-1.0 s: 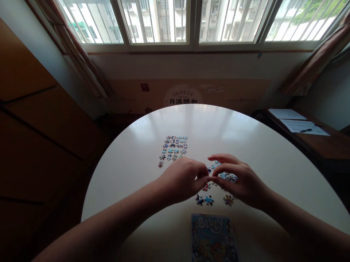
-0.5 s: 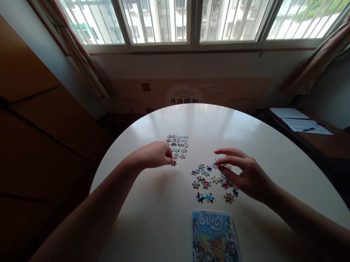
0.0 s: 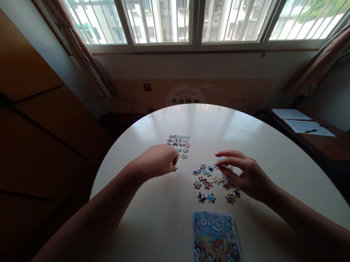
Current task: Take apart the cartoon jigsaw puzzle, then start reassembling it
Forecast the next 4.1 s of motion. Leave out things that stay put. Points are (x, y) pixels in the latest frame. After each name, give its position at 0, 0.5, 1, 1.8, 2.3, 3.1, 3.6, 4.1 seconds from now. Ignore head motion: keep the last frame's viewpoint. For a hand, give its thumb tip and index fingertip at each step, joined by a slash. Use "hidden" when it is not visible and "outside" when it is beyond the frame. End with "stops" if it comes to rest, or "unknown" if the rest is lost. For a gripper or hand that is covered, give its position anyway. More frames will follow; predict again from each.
orange patterned jigsaw piece: (230, 198) (230, 198) (230, 198) (230, 198) (230, 198) (226, 196) (222, 195) (221, 194)
dark blue jigsaw piece: (237, 194) (237, 194) (237, 194) (237, 194) (237, 194) (232, 190) (230, 188) (233, 198)
left hand: (172, 168)/(171, 168) (169, 166)/(173, 168) (165, 153)/(168, 156) (168, 163)/(171, 165) (168, 162)/(171, 165) (193, 178)/(187, 179) (201, 179)/(202, 182) (209, 195)/(223, 200)
right hand: (222, 169)/(217, 169) (223, 170)/(215, 171) (226, 167)/(220, 166) (228, 164)/(222, 163) (228, 164)/(222, 163) (230, 196)/(225, 200) (240, 191)/(230, 194) (245, 200)/(237, 208)

